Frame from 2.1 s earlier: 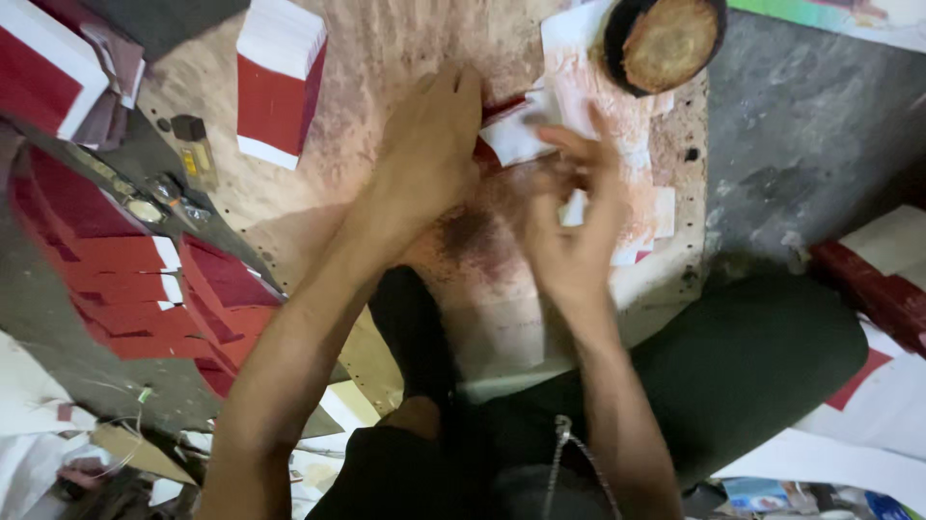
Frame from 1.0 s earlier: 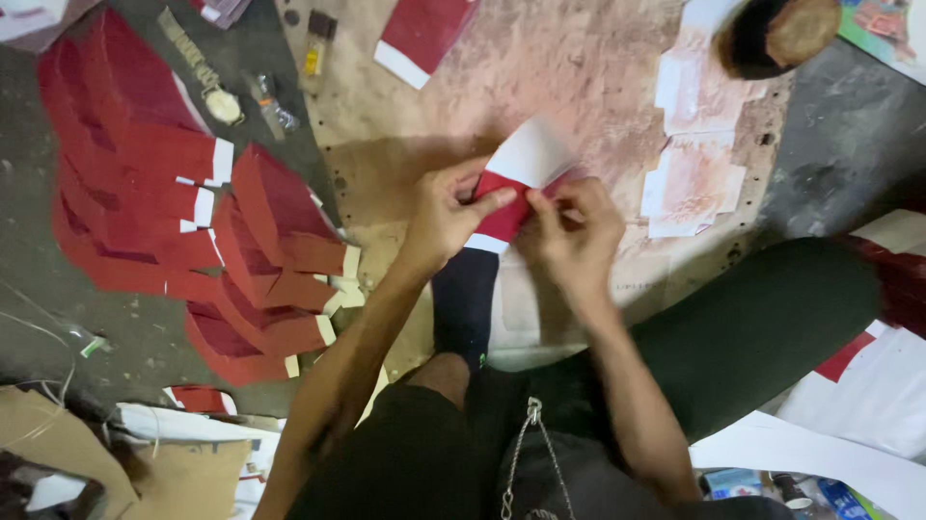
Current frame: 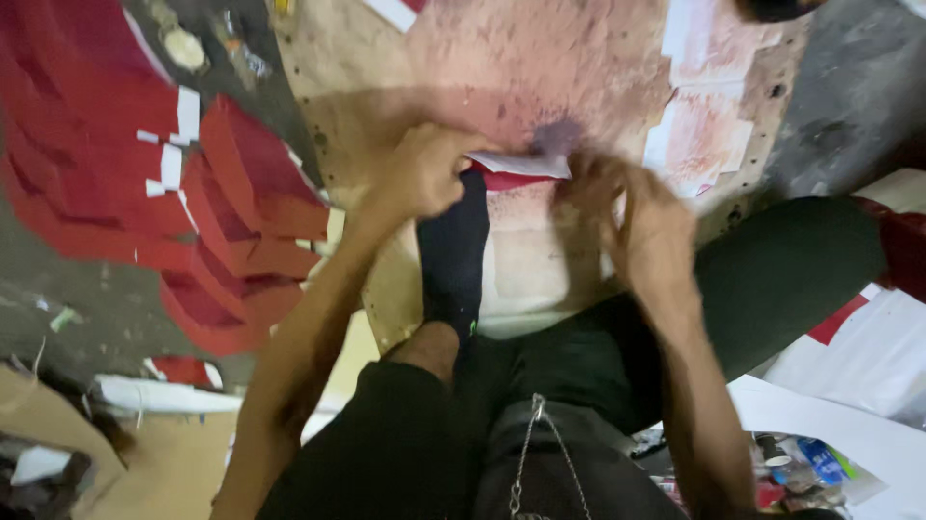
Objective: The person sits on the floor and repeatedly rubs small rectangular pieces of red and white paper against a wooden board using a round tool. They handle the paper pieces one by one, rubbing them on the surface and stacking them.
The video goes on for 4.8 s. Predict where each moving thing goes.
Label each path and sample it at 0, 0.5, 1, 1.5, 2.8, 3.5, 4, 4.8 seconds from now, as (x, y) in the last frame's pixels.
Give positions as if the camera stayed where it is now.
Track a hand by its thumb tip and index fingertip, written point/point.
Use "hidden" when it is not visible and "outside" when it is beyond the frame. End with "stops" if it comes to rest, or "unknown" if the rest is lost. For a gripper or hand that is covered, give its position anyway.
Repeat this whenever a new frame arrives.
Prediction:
left hand: (461, 189)/(498, 152) (478, 207)/(504, 163) (500, 215)/(506, 165) (508, 211)/(500, 156) (503, 210)/(501, 159) (495, 210)/(498, 159) (493, 211)/(494, 157) (502, 210)/(493, 154)
right hand: (596, 205)/(608, 170) (553, 154)/(565, 134) (552, 152)/(570, 127) (546, 143)/(560, 120) (538, 148)/(551, 128) (530, 144)/(548, 122) (537, 145)/(549, 127) (526, 139)/(541, 117)

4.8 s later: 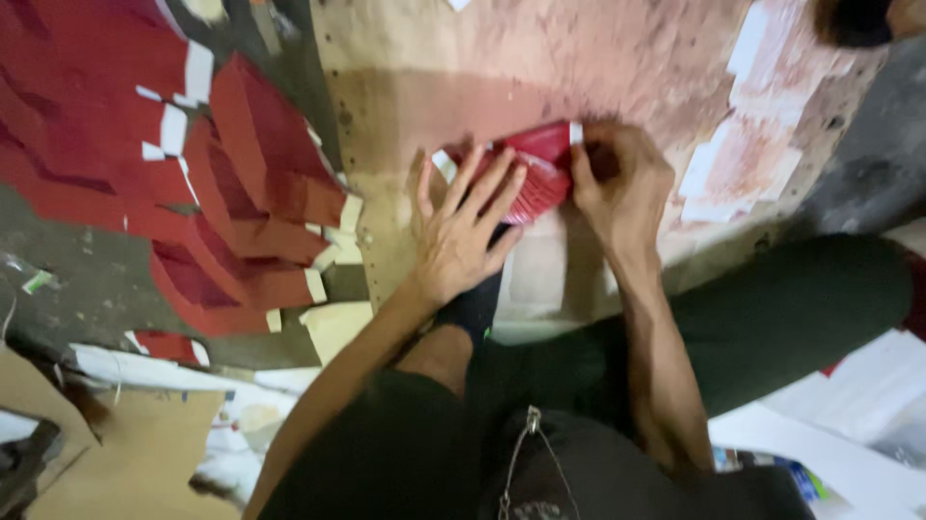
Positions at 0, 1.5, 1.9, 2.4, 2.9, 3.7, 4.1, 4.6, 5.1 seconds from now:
stack of red and white paper pieces: (530, 170) (520, 167) (519, 162) (521, 161) (518, 160) (514, 158) (518, 169) (507, 159) (509, 153)
left hand: (525, 225)/(522, 166) (514, 225)/(509, 172) (513, 223)/(511, 172) (513, 220)/(506, 168) (512, 218)/(503, 165) (513, 214)/(500, 158) (504, 208)/(500, 158) (498, 210)/(490, 162) (499, 210)/(491, 161)
right hand: (561, 153)/(580, 130) (544, 158)/(566, 136) (547, 164)/(571, 137) (544, 154)/(573, 102) (540, 154)/(564, 117) (536, 159)/(562, 116) (533, 160)/(557, 144) (529, 161)/(557, 115) (529, 164)/(554, 125)

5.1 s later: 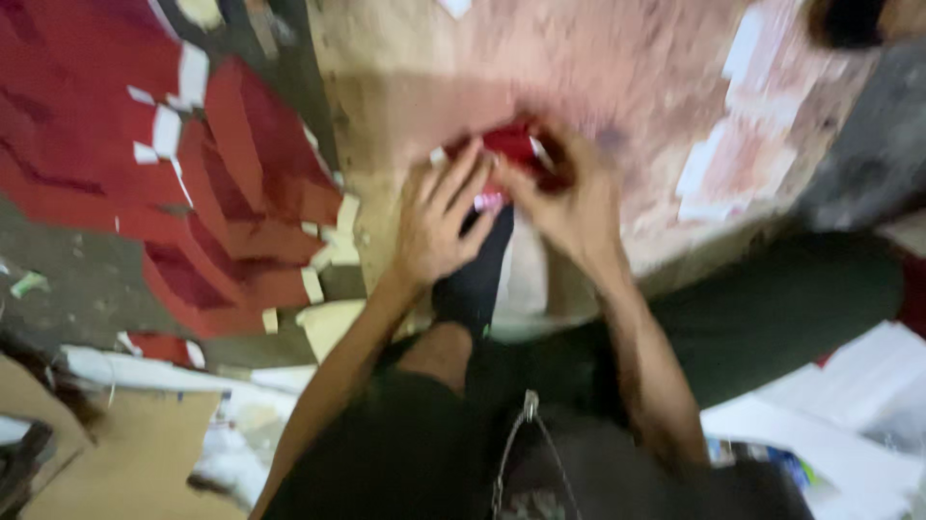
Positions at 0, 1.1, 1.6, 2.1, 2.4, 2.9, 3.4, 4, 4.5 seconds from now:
stack of red and white paper pieces: (503, 156) (501, 149) (497, 156) (495, 141) (493, 161) (493, 172) (488, 153) (486, 170) (495, 151)
right hand: (523, 166)/(548, 128) (510, 160)/(542, 105) (508, 167)/(531, 133) (510, 163)/(535, 118) (507, 159)/(532, 113) (507, 165)/(525, 133) (492, 174)/(520, 136) (496, 168)/(525, 113) (495, 169)/(518, 132)

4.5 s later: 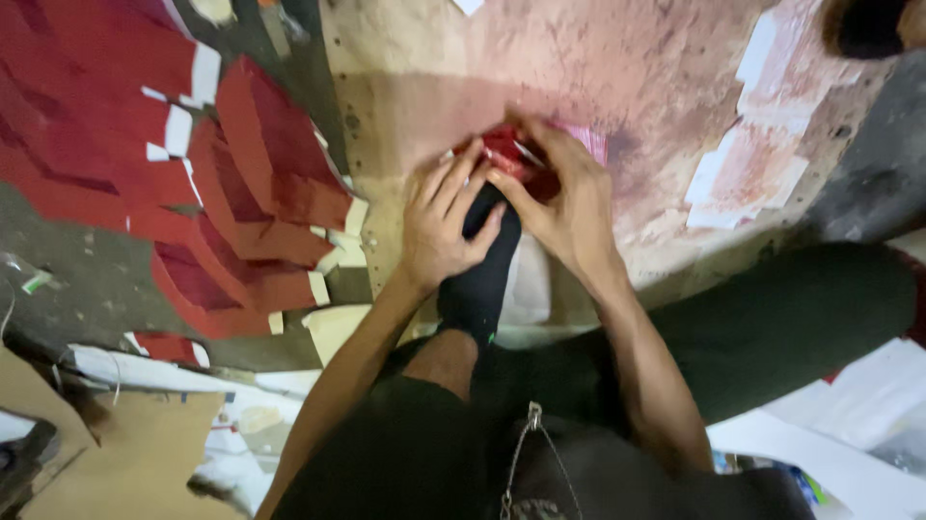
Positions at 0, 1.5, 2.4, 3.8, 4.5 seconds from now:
stack of red and white paper pieces: (505, 153) (508, 171) (540, 169) (579, 156) (579, 156)
stack of red and white paper pieces: (469, 6) (469, 6) (469, 6) outside (515, 207)
left hand: (496, 212)/(484, 167) (476, 192)/(485, 174) (516, 200)/(513, 140) outside (498, 206)/(495, 173)
right hand: (507, 171)/(530, 135) (493, 196)/(531, 134) (529, 187)/(527, 150) (890, 207)/(842, 224) (526, 205)/(542, 213)

